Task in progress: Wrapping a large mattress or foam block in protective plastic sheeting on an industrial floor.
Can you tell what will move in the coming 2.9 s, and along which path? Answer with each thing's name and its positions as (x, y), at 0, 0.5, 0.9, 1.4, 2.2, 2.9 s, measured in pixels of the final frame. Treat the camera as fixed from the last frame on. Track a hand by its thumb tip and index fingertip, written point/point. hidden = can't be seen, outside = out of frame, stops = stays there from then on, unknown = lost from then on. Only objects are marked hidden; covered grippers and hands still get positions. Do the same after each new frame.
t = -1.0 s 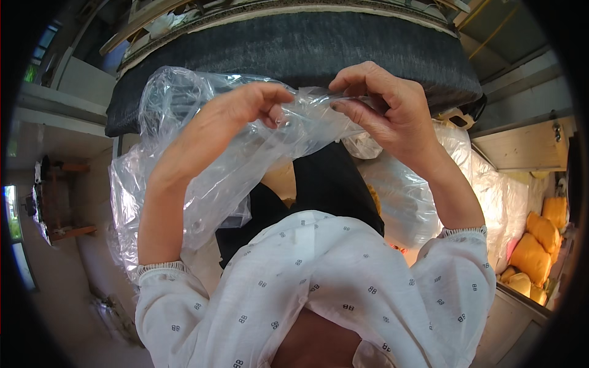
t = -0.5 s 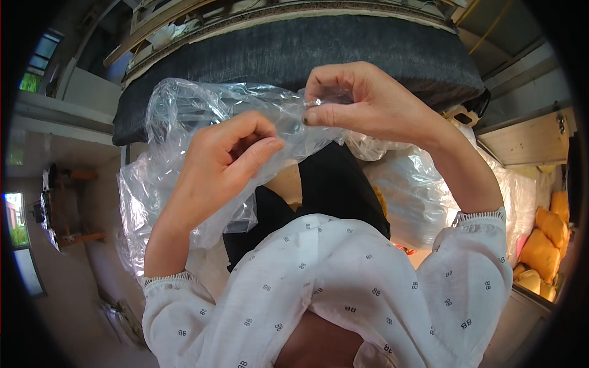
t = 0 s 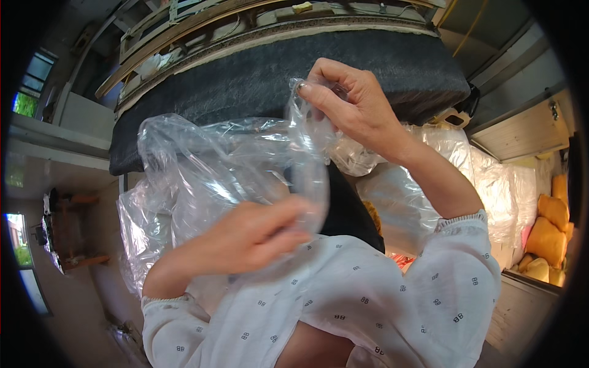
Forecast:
clear plastic sheet: (239, 170) (295, 172) (325, 159) (328, 153) (279, 139) (282, 110)
left hand: (299, 235)/(312, 212) (337, 86)/(331, 89) (349, 85)/(337, 78) (341, 89)/(328, 84) (285, 56)/(280, 59) (278, 28)/(270, 35)
right hand: (303, 94)/(315, 103) (361, 67)/(350, 85) (385, 56)/(366, 69) (377, 61)/(372, 64) (336, 30)/(338, 32) (335, 20)/(346, 21)

